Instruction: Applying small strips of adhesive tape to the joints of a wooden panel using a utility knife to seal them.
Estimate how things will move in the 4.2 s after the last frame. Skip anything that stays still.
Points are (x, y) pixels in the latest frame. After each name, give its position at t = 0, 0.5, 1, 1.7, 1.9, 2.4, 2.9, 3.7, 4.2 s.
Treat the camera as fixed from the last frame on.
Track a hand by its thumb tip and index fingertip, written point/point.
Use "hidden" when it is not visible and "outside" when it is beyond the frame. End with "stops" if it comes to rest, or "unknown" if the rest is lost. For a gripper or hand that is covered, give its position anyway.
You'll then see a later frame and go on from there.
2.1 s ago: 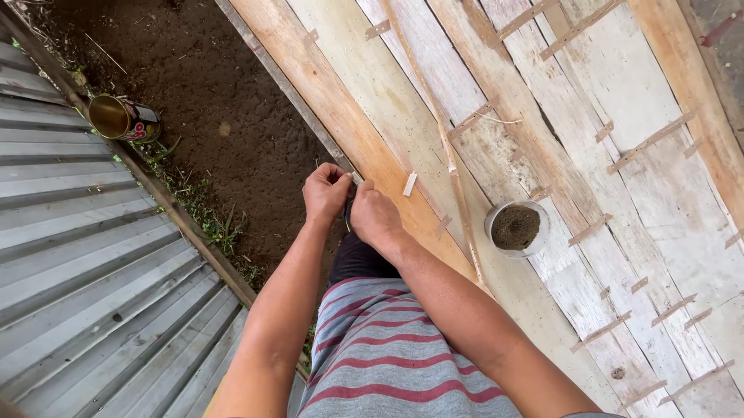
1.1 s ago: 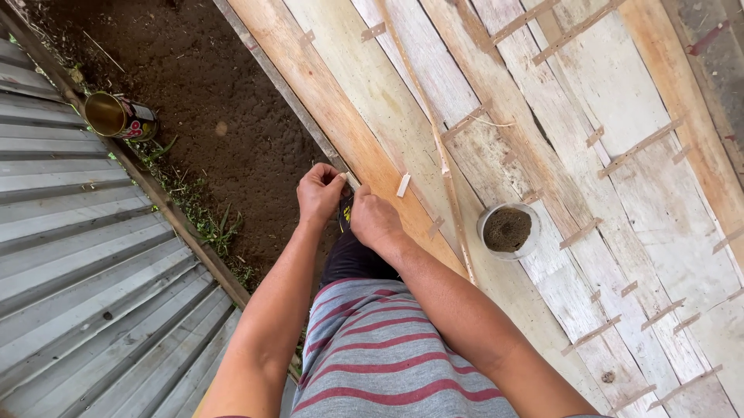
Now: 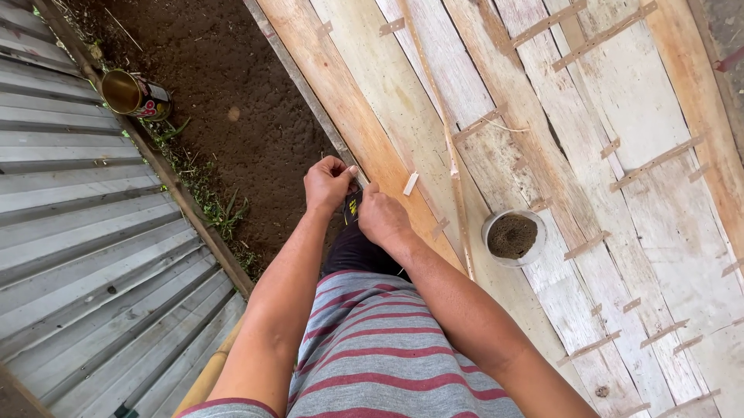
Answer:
red utility knife: (364, 182) (364, 184) (364, 186) (365, 188) (366, 186) (367, 190) (369, 193) (371, 198) (374, 205)
narrow pale veneer strip: (356, 173) (359, 177) (359, 178) (361, 181) (361, 181) (363, 184) (362, 184) (363, 187) (367, 191)
left hand: (355, 170)/(351, 174) (353, 169)/(350, 174) (353, 168)/(349, 173) (360, 171)/(348, 174) (355, 169)/(347, 174) (354, 168)/(345, 174) (355, 169)/(345, 174) (354, 168)/(345, 172) (367, 183)/(347, 176)
right hand: (369, 203)/(373, 199) (374, 202)/(378, 199) (376, 202)/(381, 201) (376, 203)/(379, 202) (379, 204)/(381, 203) (378, 206)/(383, 206) (378, 208)/(385, 208) (381, 216)/(387, 214) (380, 220)/(387, 217)

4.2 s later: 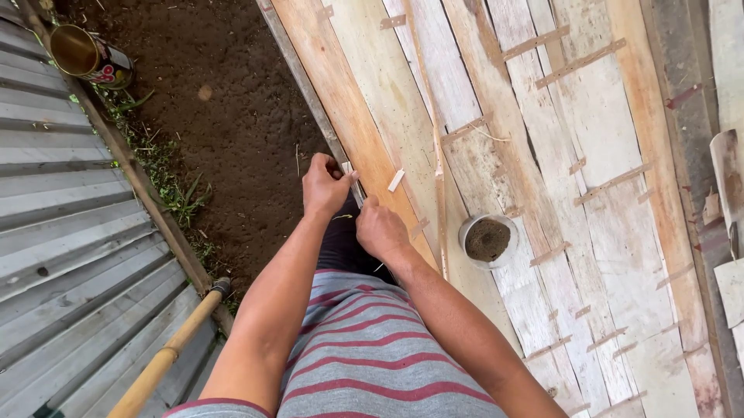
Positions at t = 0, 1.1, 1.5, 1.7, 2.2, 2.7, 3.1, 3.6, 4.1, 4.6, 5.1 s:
red utility knife: (359, 199) (363, 203) (367, 211) (373, 222) (371, 193) (364, 192) (376, 182) (385, 174) (492, 175) (533, 169) (541, 173)
narrow pale veneer strip: (353, 183) (354, 183) (355, 184) (355, 185) (352, 183) (350, 185) (351, 157) (368, 91) (368, 91) hidden hidden
thin wood sliver: hidden hidden hidden hidden hidden (347, 174) (386, 162) (435, 147) (485, 132) (524, 137) (527, 144)
left hand: (355, 175)/(335, 166) (357, 174)/(336, 166) (356, 173)/(336, 166) (357, 175)/(335, 168) (353, 176)/(338, 177) (337, 168)/(337, 174) (340, 125)/(338, 134) (369, 76)/(365, 78) (484, 138)/(491, 137) (506, 136)/(521, 131) (509, 143)/(527, 135)
right hand: (364, 213)/(371, 212) (370, 222)/(376, 219) (374, 229)/(380, 227) (379, 239)/(387, 239) (359, 198)/(366, 198) (359, 193)/(368, 197) (369, 184)/(377, 187) (379, 172)/(386, 178) (487, 175)/(490, 179) (532, 172)/(534, 172) (539, 172)/(545, 171)

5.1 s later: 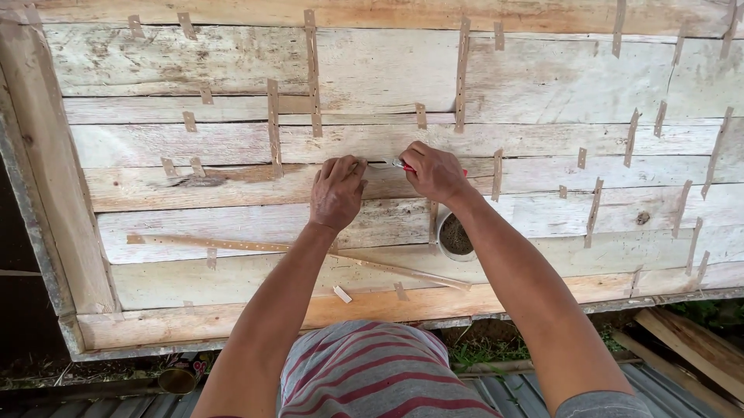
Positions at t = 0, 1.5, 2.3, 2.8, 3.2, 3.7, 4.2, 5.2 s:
red utility knife: (409, 168) (414, 151) (410, 150) hidden hidden hidden hidden (426, 166)
right hand: (407, 167)/(408, 165) (402, 162)/(410, 155) (402, 163)/(407, 149) (395, 175)/(394, 171) (395, 176)/(396, 171) (395, 175)/(396, 171) (395, 175)/(397, 173) (404, 171)/(401, 167)

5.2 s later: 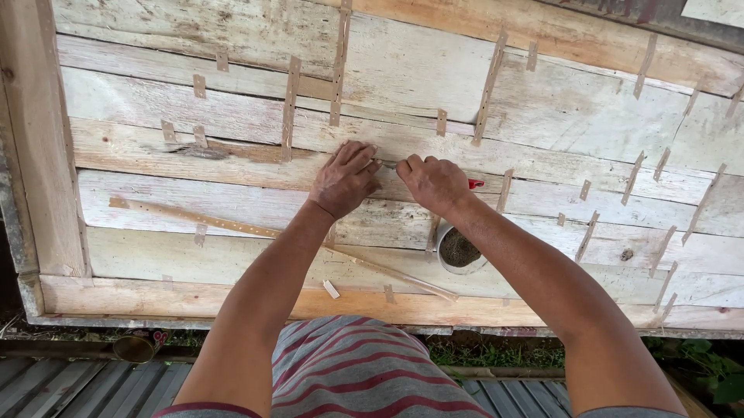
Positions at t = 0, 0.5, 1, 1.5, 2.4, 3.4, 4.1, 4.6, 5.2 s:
red utility knife: (436, 175) (452, 174) (426, 157) (422, 153) (434, 154) (428, 153) (401, 218) (358, 262) (384, 269)
long strip of brown perforated tape: (272, 233) (272, 233) (272, 233) (272, 233) (272, 233) (272, 233) (272, 233) (281, 241) (310, 260)
left hand: (379, 185)/(379, 162) (378, 186)/(379, 163) (382, 185)/(380, 163) (377, 185)/(376, 156) (367, 179)/(375, 160) (363, 180)/(366, 157) (331, 215)/(326, 207) (329, 253)/(328, 252) (287, 246)/(294, 246)
right hand: (414, 177)/(411, 172) (430, 175)/(425, 172) (408, 168)/(422, 162) (406, 168)/(419, 159) (422, 165)/(427, 159) (419, 169)/(422, 163) (380, 202)/(384, 199) (351, 266)/(354, 259) (381, 275)/(384, 271)

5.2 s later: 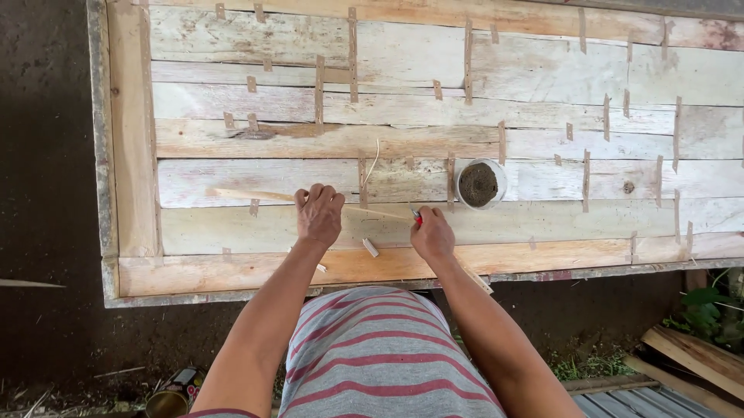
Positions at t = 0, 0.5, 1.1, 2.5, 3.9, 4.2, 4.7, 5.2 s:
red utility knife: (418, 218) (414, 232) (455, 223) (519, 228) (459, 227) (435, 218) (423, 214) (427, 219)
long strip of brown perforated tape: (355, 210) (397, 210) (436, 219) (485, 243) (456, 253) (443, 255) stops
left hand: (331, 210)/(337, 209) (388, 204)/(390, 207) (362, 201)/(371, 185) (485, 217)/(493, 190) (414, 194)/(414, 178) (405, 217)/(407, 217) (396, 218)/(395, 215) (399, 204)/(400, 204)
right hand: (418, 223)/(419, 221) (397, 203)/(395, 209) (455, 225)/(456, 226) (505, 210)/(504, 213) (436, 223)/(437, 207) (413, 224)/(414, 210) (404, 216)/(405, 217) (409, 203)/(409, 206)

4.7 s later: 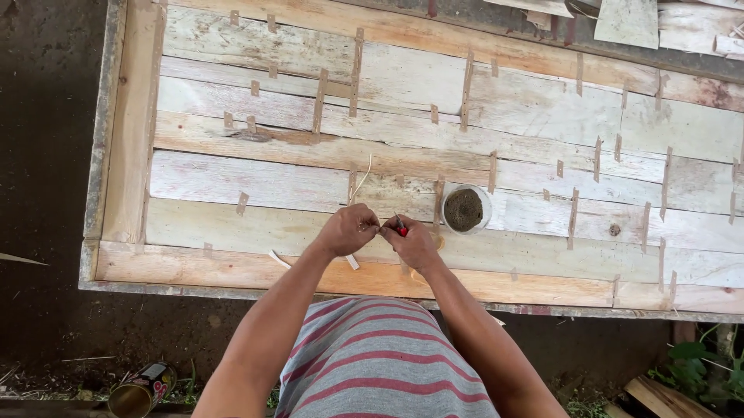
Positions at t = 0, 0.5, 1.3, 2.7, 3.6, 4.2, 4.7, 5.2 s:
red utility knife: (402, 231) (405, 236) (417, 215) (475, 215) (479, 211) (484, 224) (483, 194) (447, 164)
long strip of brown perforated tape: (414, 274) (415, 276) (425, 262) (424, 233) (423, 255) (428, 260) (426, 236) (421, 212)
short piece of brown tape: hidden hidden hidden (447, 192) (456, 214) (454, 211) (438, 193) (414, 152)
left hand: (375, 231)/(375, 228) (379, 218)/(381, 219) (383, 205)/(381, 196) (434, 187)/(428, 188) (446, 216)/(443, 218) (452, 214)/(447, 218) (423, 197)/(421, 199) (402, 154)/(401, 156)
right hand: (383, 231)/(384, 231) (389, 218)/(389, 221) (399, 208)/(397, 202) (461, 188)/(464, 190) (467, 210)/(470, 210) (464, 218)/(468, 213) (467, 189)/(466, 189) (428, 150)/(429, 151)

